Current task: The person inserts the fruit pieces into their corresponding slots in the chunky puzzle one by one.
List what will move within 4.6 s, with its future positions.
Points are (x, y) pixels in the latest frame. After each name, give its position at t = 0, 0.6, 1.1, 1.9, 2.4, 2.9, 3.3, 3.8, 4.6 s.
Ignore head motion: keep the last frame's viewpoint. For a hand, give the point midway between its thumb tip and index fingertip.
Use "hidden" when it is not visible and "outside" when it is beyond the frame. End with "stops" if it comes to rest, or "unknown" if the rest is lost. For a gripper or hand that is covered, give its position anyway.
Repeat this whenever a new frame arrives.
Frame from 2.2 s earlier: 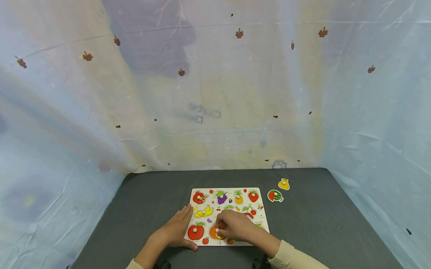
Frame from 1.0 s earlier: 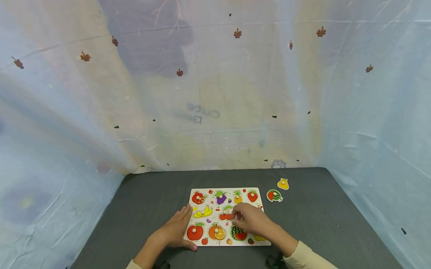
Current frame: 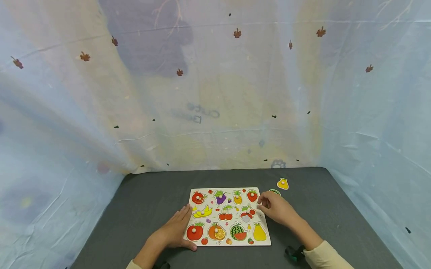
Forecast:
watermelon puzzle piece: (275, 192) (275, 192) (273, 195) (273, 195) (273, 195) (272, 193) (268, 193) (261, 194) (254, 199)
right hand: (257, 208) (268, 197) (273, 196) (273, 196) (273, 196) (271, 193) (267, 194) (260, 195) (251, 202)

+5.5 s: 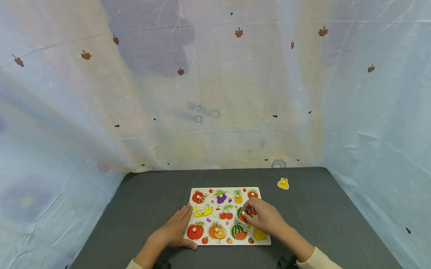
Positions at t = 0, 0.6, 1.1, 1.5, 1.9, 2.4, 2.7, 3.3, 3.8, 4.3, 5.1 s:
watermelon puzzle piece: (244, 214) (239, 227) (238, 230) stops
right hand: (241, 216) (236, 227) (235, 230) (234, 232) (234, 233) (234, 233) (238, 233) (245, 227) (254, 210) (265, 196) (283, 186)

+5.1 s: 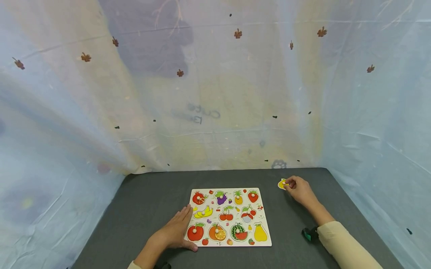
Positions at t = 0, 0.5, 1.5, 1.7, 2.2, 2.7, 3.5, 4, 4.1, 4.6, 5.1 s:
yellow pear puzzle piece: (284, 184) (283, 184) (282, 187) (281, 188) (274, 190) (267, 196) (262, 215) (261, 226) (261, 228) (261, 233) (260, 234)
right hand: (284, 187) (283, 185) (281, 187) (279, 189) (273, 191) (266, 197) (260, 216) (258, 227) (258, 228) (257, 234) (256, 234)

